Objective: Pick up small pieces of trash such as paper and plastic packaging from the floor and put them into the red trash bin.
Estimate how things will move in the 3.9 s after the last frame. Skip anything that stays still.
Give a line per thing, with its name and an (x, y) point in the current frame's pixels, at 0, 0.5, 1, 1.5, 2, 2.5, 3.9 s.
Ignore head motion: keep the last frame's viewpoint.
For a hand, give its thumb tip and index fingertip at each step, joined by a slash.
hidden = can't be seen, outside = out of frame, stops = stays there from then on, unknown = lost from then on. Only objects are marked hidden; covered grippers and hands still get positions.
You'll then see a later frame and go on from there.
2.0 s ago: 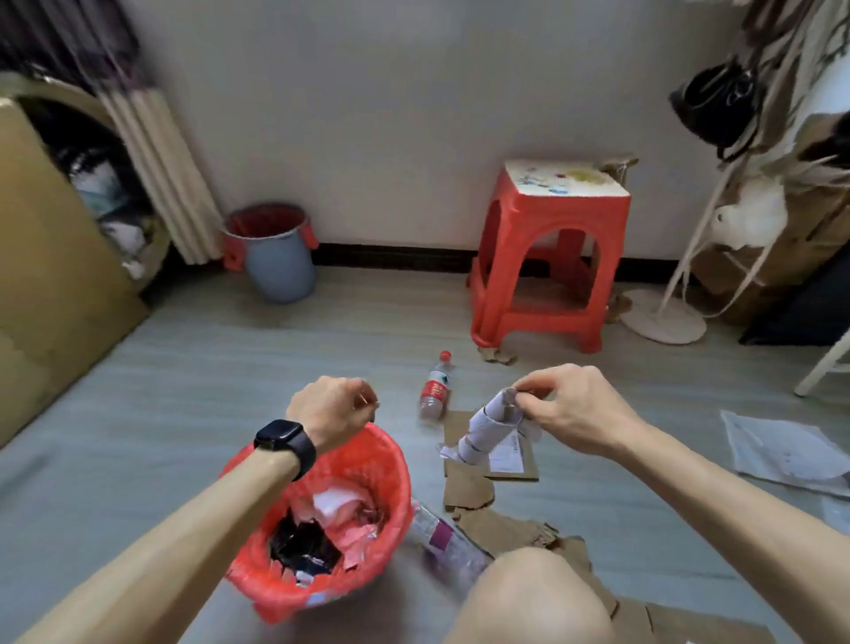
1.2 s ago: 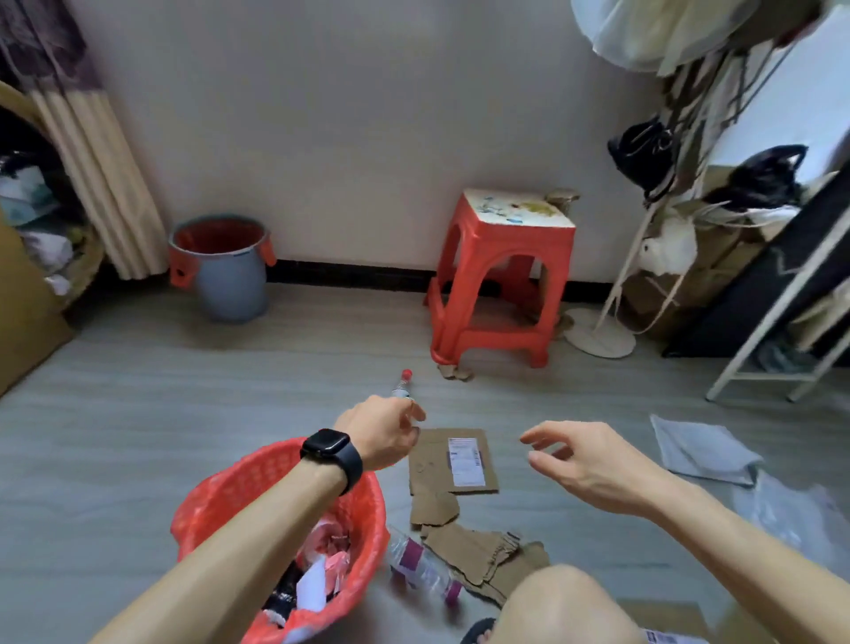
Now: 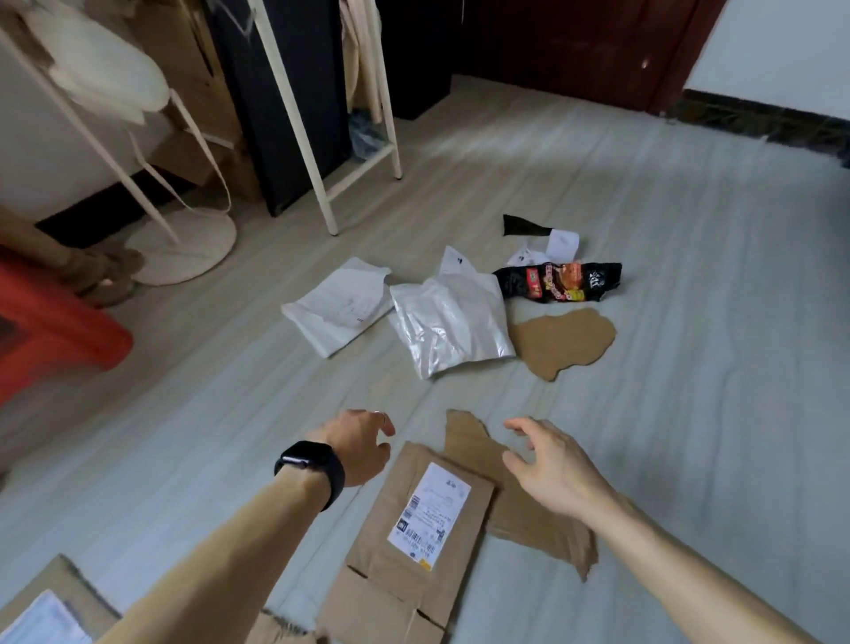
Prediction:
white padded mailer with barcode label: (340, 305) (340, 305) (332, 333) (327, 338) (327, 338) (325, 339) hidden
translucent white plastic bag: (452, 320) (446, 325) (454, 410) stops
small curled white paper scrap: hidden hidden (415, 303) (409, 308) (444, 269) (413, 311) hidden
triangular white paper scrap: (456, 262) (456, 262) (456, 262) (456, 262) (450, 257) (417, 296) hidden
left hand: (387, 438)/(394, 424) (347, 352)/(349, 310) (366, 375)/(349, 339) (372, 385)/(345, 334) (369, 383)/(341, 323) (368, 383)/(342, 331) unknown
right hand: (506, 449)/(505, 423) (423, 326)/(449, 297) (410, 388)/(432, 402) (415, 322)/(416, 300) (451, 269)/(463, 278) (426, 311)/(434, 311) unknown

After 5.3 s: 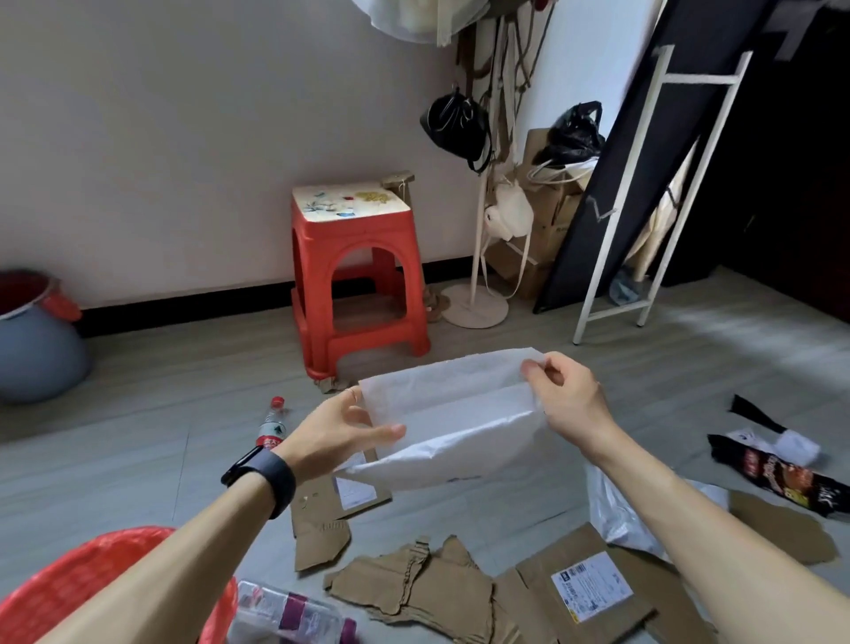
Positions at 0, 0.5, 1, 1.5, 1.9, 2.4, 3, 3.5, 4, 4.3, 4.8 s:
white padded mailer with barcode label: (452, 418) (413, 462) (415, 470) (433, 517) (442, 529) (453, 529) (466, 545) (450, 488) (458, 492) (460, 482) (448, 436)
left hand: (404, 425)/(398, 408) (341, 367)/(340, 370) (341, 368)/(339, 377) (367, 403)/(367, 389) (354, 391)/(363, 408) (383, 408)/(364, 385) (383, 401)/(388, 408) (384, 414)/(388, 389) (365, 399)/(374, 390) (388, 409)/(386, 384) (390, 400)/(382, 391)
right hand: (528, 361)/(534, 386) (454, 441)/(469, 405) (480, 466)/(497, 460) (506, 400)/(504, 392) (522, 391)/(506, 404) (505, 411)/(512, 377) (527, 418)/(510, 408) (518, 415)/(506, 393) (525, 410)/(514, 398) (512, 404)/(511, 381) (516, 397)/(526, 384)

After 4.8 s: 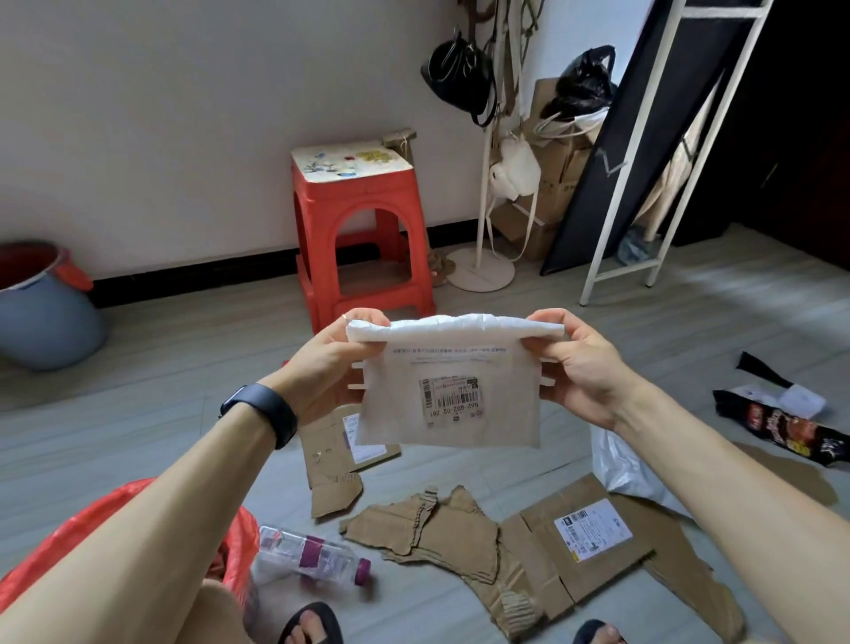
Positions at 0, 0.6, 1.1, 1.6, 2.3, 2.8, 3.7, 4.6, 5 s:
red plastic trash bin: (135, 555) (135, 555) (135, 555) (135, 555) (135, 555) (135, 555) (135, 555) (102, 598) (116, 562)
white padded mailer with barcode label: (452, 380) (445, 398) (435, 373) (443, 333) (370, 349) (272, 356) (137, 527) (120, 513) (120, 513)
left hand: (394, 346)/(385, 337) (387, 355)/(384, 341) (364, 364)/(372, 335) (378, 309)/(410, 338) (322, 347)/(327, 317) (210, 353)/(229, 327) (52, 610)/(27, 560) outside/(11, 567) (65, 618)/(5, 568)
right hand: (519, 343)/(528, 329) (504, 336)/(508, 342) (500, 362)/(488, 334) (510, 337)/(502, 313) (434, 353)/(422, 359) (340, 374)/(333, 379) (168, 517)/(173, 491) (180, 550)/(172, 478) (227, 501)/(230, 475)

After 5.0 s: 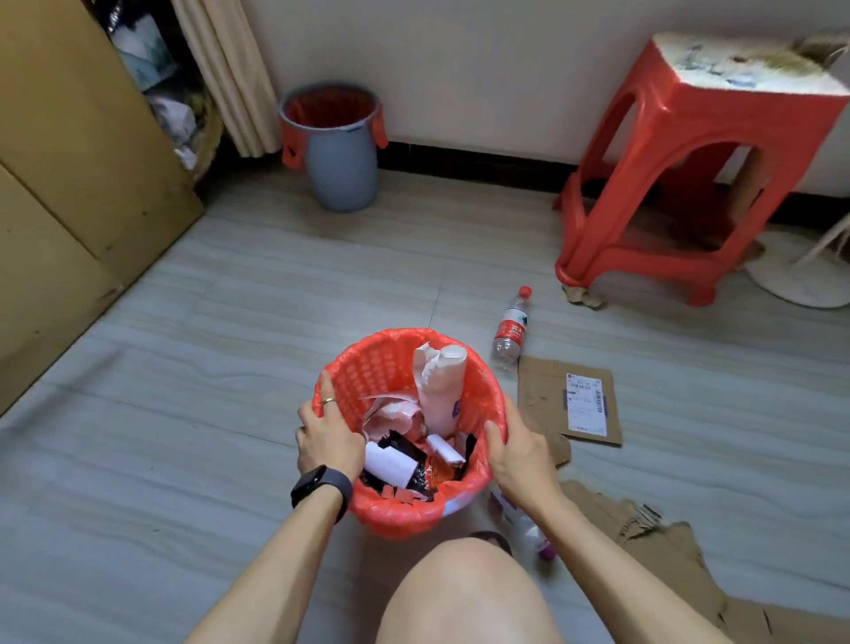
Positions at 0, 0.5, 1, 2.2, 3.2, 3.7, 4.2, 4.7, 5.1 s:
translucent white plastic bag: hidden hidden hidden outside outside outside outside outside (473, 273)
left hand: (346, 437)/(321, 374) (462, 372)/(459, 328) outside outside outside outside outside (842, 390)/outside (459, 272)/(506, 250)
right hand: (490, 420)/(494, 393) (649, 419)/(641, 393) outside outside outside outside outside outside outside

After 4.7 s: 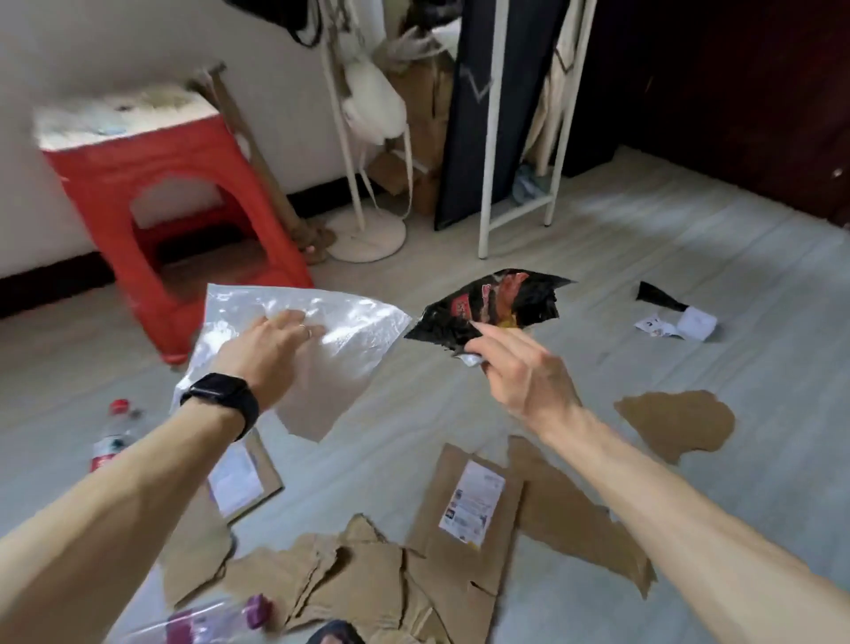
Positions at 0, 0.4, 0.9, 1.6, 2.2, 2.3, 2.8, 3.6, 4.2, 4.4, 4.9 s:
translucent white plastic bag: (303, 352) outside outside outside outside outside (58, 536) (16, 579) (16, 637) (18, 623) (22, 624)
black snack wrapper: (489, 305) outside outside outside outside stops
small green and white wrapper: (470, 359) outside hidden hidden hidden hidden hidden hidden hidden hidden hidden
left hand: (279, 357)/(322, 335) outside unknown
right hand: (494, 358)/(473, 350) (35, 475)/outside outside outside outside outside (68, 470)/(25, 495) (83, 440)/(117, 412) (148, 415)/(102, 426) (133, 418)/(77, 431) (108, 441)/(106, 410)

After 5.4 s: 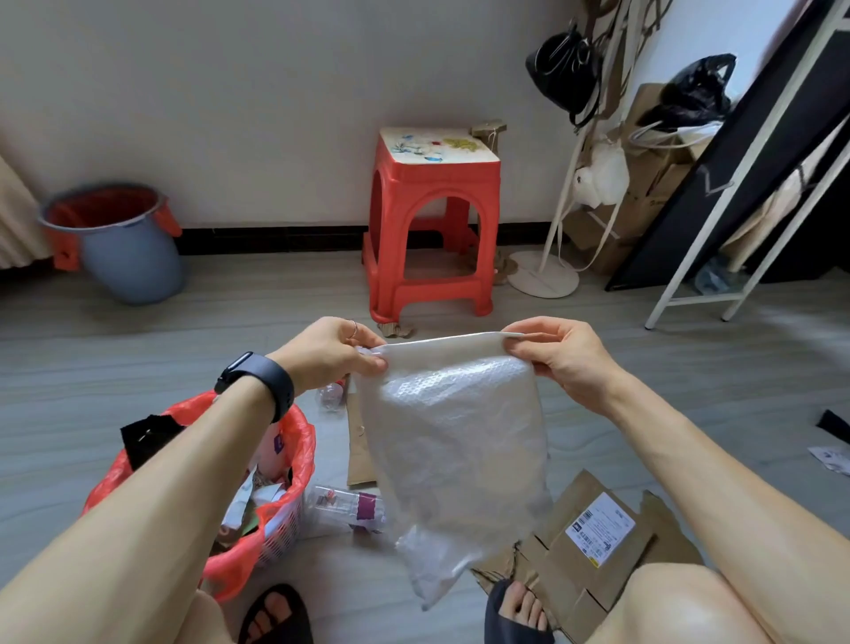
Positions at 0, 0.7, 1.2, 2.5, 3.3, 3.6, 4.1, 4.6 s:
translucent white plastic bag: (454, 449) (438, 408) (443, 424) (436, 401) (426, 410) (430, 401) (421, 397) (436, 377)
left hand: (385, 365)/(386, 356) (377, 344)/(370, 339) (381, 354)/(394, 354) (375, 332)/(382, 331) (375, 339)/(373, 317) (361, 328)/(377, 322) (366, 355)/(370, 330) (377, 335)/(385, 334)
right hand: (504, 346)/(502, 337) (515, 339)/(502, 334) (505, 335)/(507, 320) (520, 325)/(500, 321) (498, 331)/(489, 320) (517, 331)/(495, 323) (504, 345)/(492, 328) (518, 325)/(496, 321)

